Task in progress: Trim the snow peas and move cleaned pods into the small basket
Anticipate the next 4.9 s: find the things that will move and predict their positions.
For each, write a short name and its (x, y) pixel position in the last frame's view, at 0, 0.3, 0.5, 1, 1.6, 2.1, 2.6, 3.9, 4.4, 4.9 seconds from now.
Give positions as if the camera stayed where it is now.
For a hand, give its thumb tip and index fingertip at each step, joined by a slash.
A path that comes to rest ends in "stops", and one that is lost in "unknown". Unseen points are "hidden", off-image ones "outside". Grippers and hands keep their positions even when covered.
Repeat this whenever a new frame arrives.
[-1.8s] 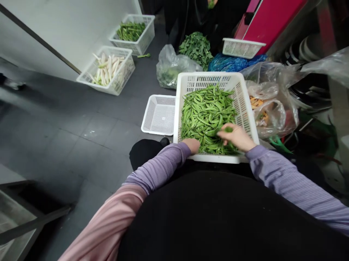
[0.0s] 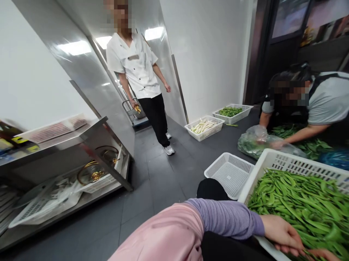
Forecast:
handful of green snow peas: hidden outside outside (316, 247) outside (292, 246) (328, 249) (342, 247) outside (337, 248)
left hand: (312, 254)/(304, 257) (284, 230)/(282, 232) (278, 229)/(291, 231) (299, 235)/(292, 236) (292, 233)/(289, 237) (277, 226)/(273, 227) (298, 236)/(302, 243) (308, 237)/(297, 241) (299, 237)/(292, 240) (295, 229)/(291, 237)

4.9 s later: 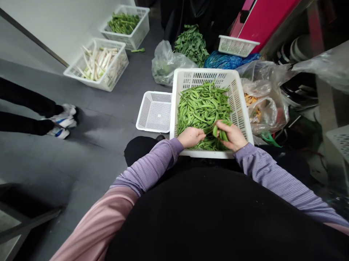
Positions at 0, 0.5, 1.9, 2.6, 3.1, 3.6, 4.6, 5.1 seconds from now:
handful of green snow peas: (221, 134) (200, 145) (225, 148) (212, 136) (226, 128) (225, 128) (222, 129) (220, 137)
left hand: (203, 137)/(202, 142) (195, 143)/(193, 143) (193, 133)/(191, 135) (205, 133)/(203, 139) (193, 147)/(195, 146) (200, 144)/(201, 147) (199, 142)/(197, 144) (208, 139)/(207, 143)
right hand: (219, 121)/(218, 125) (201, 143)/(201, 146) (213, 142)/(212, 141) (207, 143)/(209, 139) (217, 132)/(218, 130) unknown

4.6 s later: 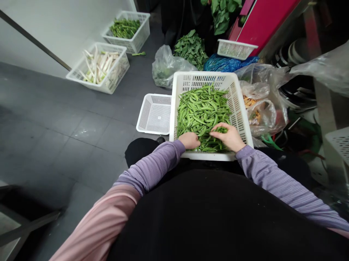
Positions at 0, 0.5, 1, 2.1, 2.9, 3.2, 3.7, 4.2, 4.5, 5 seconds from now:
handful of green snow peas: (221, 131) (219, 139) (212, 133) (203, 147) (225, 134) (228, 139) (221, 141) (219, 140) (226, 135) (215, 135)
left hand: (198, 144)/(197, 146) (207, 141)/(206, 145) (204, 136)/(201, 141) (196, 145)/(195, 147) (205, 140)/(207, 145) (195, 146)/(196, 143) (212, 139)/(211, 141) (206, 139)/(203, 142) (206, 136)/(205, 139) (208, 139)/(206, 142)
right hand: (209, 133)/(213, 131) (212, 129)/(215, 128) (205, 137)/(205, 136) (207, 146)/(205, 147) (214, 135)/(216, 133) (221, 129)/(225, 129) (213, 132)/(218, 131) (217, 135)/(211, 133) (214, 132)/(210, 131) (211, 141)/(210, 136)

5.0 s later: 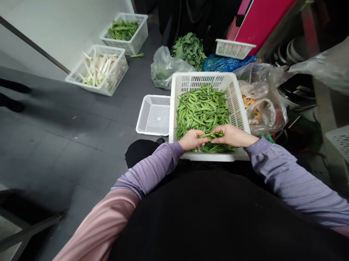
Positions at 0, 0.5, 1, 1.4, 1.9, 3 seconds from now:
handful of green snow peas: (215, 136) (242, 124) (175, 101) (158, 117) stops
left hand: (208, 140)/(206, 143) (201, 147)/(201, 148) (199, 147)/(199, 148) (200, 140)/(199, 142) (206, 139)/(207, 144) (206, 140)/(208, 140)
right hand: (211, 141)/(209, 137) (239, 117)/(239, 117) (160, 88)/(162, 95) (188, 126)/(188, 126) (213, 140)/(209, 139) (209, 137)/(211, 134)

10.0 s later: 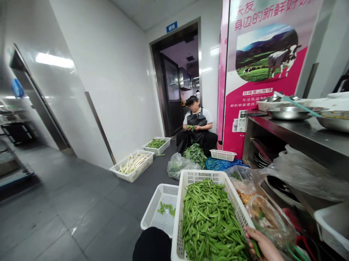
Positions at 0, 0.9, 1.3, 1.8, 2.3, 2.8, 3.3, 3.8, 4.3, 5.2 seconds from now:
few green snow pea pods: hidden hidden (255, 256) (239, 244) (225, 234) (223, 239) (225, 246) (208, 224) (210, 252) (218, 236)

